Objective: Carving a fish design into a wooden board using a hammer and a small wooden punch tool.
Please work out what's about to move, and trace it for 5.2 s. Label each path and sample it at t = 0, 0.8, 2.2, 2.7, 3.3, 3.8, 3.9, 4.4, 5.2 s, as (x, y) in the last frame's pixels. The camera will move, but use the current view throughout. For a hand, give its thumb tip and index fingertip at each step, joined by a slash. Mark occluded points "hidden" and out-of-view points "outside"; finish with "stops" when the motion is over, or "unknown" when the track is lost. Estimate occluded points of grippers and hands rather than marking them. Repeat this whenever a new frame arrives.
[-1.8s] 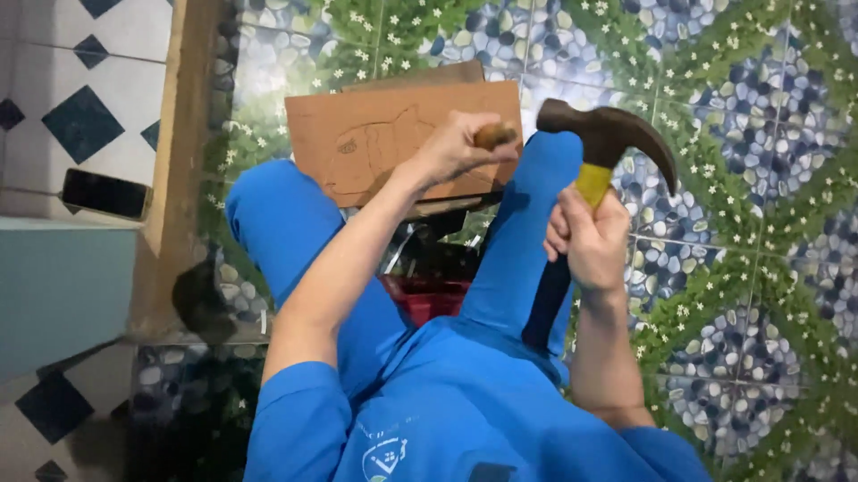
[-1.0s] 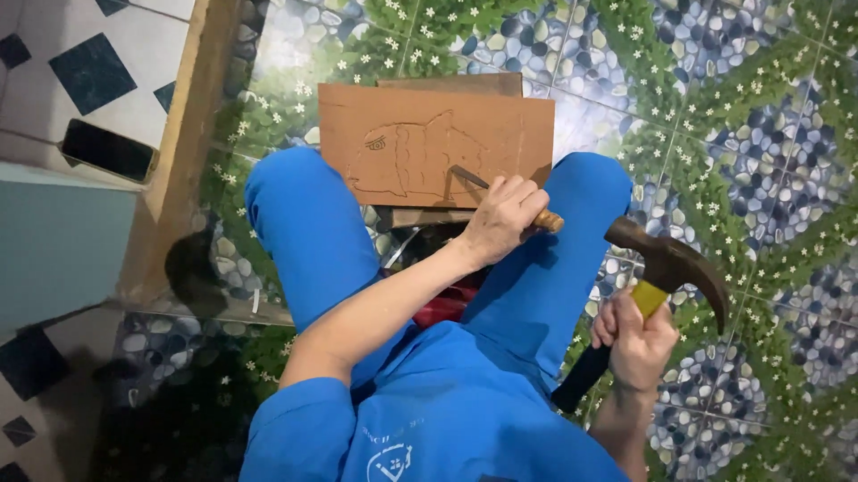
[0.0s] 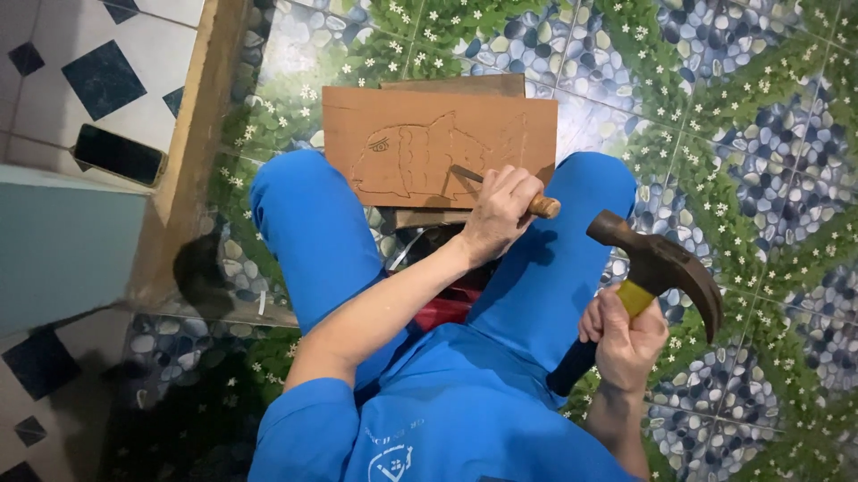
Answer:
claw hammer with yellow and black handle: (629, 304) (624, 301) (628, 292) (625, 282) (615, 272) (607, 275) (607, 275) (602, 284) (617, 282)
left hand: (538, 197)/(536, 198) (535, 198)/(536, 197) (539, 188)/(535, 191) (537, 189)/(530, 187) (535, 190)/(530, 198) (537, 194)/(531, 198) (538, 196)/(531, 199) (530, 202)/(528, 192) (526, 197)/(518, 189)
right hand: (612, 291)/(601, 302) (608, 289)/(598, 299) (608, 277)/(593, 298) (605, 270)/(594, 288) (600, 264)/(593, 285) (591, 269)/(584, 283) (592, 270)/(584, 284) (586, 277)/(576, 297) (596, 268)/(584, 291)

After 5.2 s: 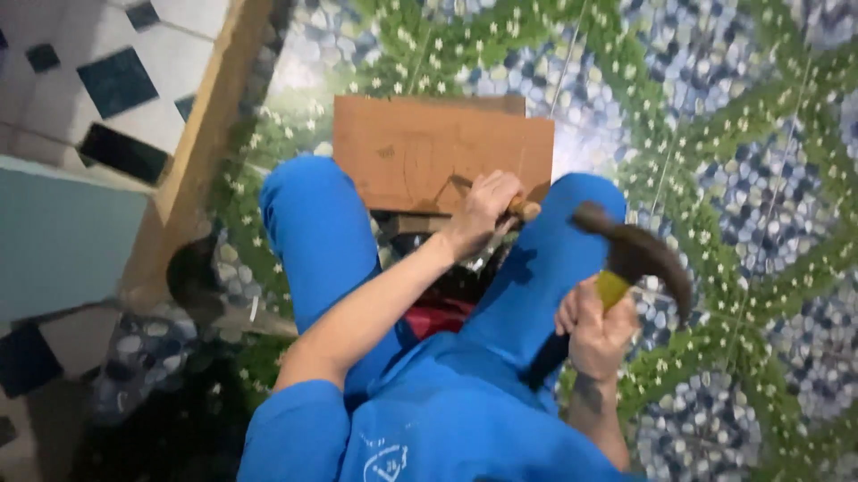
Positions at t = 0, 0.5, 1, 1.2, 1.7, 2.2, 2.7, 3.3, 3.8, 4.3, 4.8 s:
claw hammer with yellow and black handle: (609, 292) (612, 287) (587, 284) (587, 284) (592, 288) (601, 299) (585, 309) (582, 314) (575, 310) (584, 307) (588, 303)
wooden-handled carving chisel: (499, 197) (501, 207) (503, 215) (505, 213) (501, 202) (498, 195) (481, 212) (483, 219) (486, 212) (493, 203) (502, 192)
left hand: (523, 213)/(516, 204) (536, 229)/(529, 220) (536, 234)/(534, 226) (536, 234)/(534, 223) (533, 218)/(527, 216) (527, 216)/(521, 205) (521, 229)/(502, 232) (528, 241)/(501, 241) (532, 227)/(506, 230) (538, 218)/(518, 214) (537, 206)/(530, 195)
right hand: (590, 279)/(578, 300) (597, 280)/(593, 303) (575, 281)/(571, 297) (573, 280)/(568, 296) (579, 282)/(574, 296) (581, 287)/(573, 299) (568, 302)/(567, 331) (561, 312)/(556, 329) (555, 307)/(555, 318) (564, 304)/(561, 311) (571, 297)/(565, 312)

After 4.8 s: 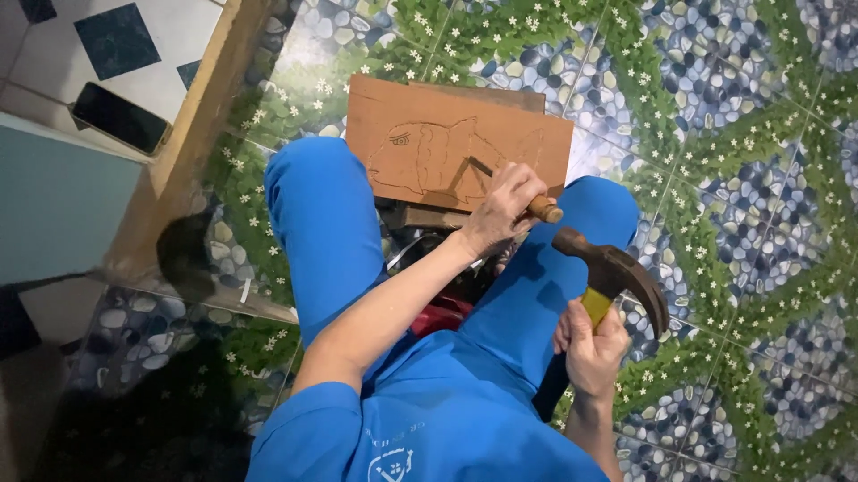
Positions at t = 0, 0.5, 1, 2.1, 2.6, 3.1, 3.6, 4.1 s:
claw hammer with yellow and black handle: (594, 309) (600, 305) (619, 292) (629, 270) (628, 260) (627, 263) (628, 266) (635, 268)
wooden-handled carving chisel: (515, 189) (517, 183) (523, 172) (525, 173) (526, 170) stops
left hand: (549, 206)/(543, 195) (543, 201)/(548, 187) (557, 180)/(560, 172) (551, 184)/(552, 184) (556, 168)/(557, 178) (566, 184)/(571, 165) (556, 188)/(570, 167) (554, 181)/(569, 167)
right hand: (577, 302)/(570, 316) (584, 297)/(581, 307) (604, 279)/(596, 298) (614, 258)/(604, 269) (617, 249)/(609, 260) (621, 250)/(611, 256) (620, 256)/(609, 262) (627, 256)/(615, 261)

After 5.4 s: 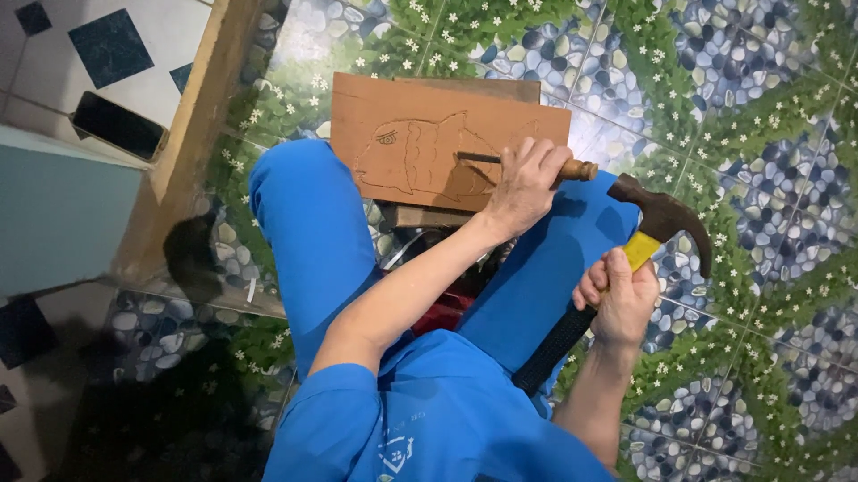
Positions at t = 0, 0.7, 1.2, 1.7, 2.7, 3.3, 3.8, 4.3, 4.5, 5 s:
claw hammer with yellow and black handle: (626, 264) (616, 259) (620, 251) (619, 233) (627, 235) (621, 234) (630, 266) (635, 270) (637, 272) (633, 301)
wooden-handled carving chisel: (527, 163) (525, 165) (524, 157) (523, 155) (493, 206) (435, 204) (504, 204) (516, 187) stops
left hand: (560, 172)/(566, 162) (557, 171)/(560, 167) (563, 163)/(562, 150) (559, 156)/(561, 146) (534, 207)/(530, 185) (479, 202)/(461, 162) (552, 226)/(527, 221) (558, 210)/(538, 203) stops
right hand: (616, 251)/(607, 258) (604, 247)/(595, 264) (609, 236)/(603, 249) (612, 218)/(604, 229) (626, 217)/(613, 225) (617, 214)/(607, 222) (629, 256)/(611, 260) (631, 260)/(616, 265) (633, 262)/(618, 269) (624, 289)/(608, 300)

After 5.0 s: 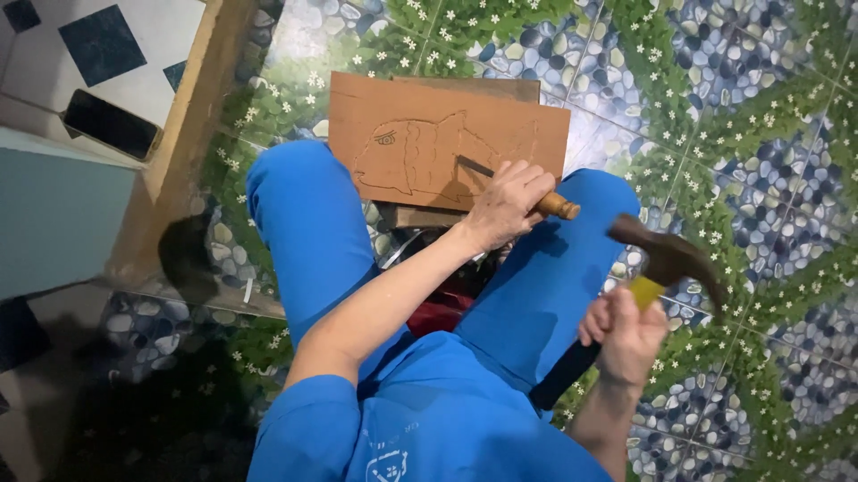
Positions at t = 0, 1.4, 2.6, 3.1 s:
claw hammer with yellow and black handle: (634, 301) (632, 283) (640, 281) (644, 269)
wooden-handled carving chisel: (519, 185) (519, 176) (525, 172) (521, 165)
left hand: (554, 208)/(542, 198) (550, 181)/(543, 188) (550, 175)/(550, 178) (549, 169)/(547, 173)
right hand: (625, 289)/(608, 301) (619, 270)/(608, 282) (629, 265)/(615, 281) (634, 250)/(622, 267)

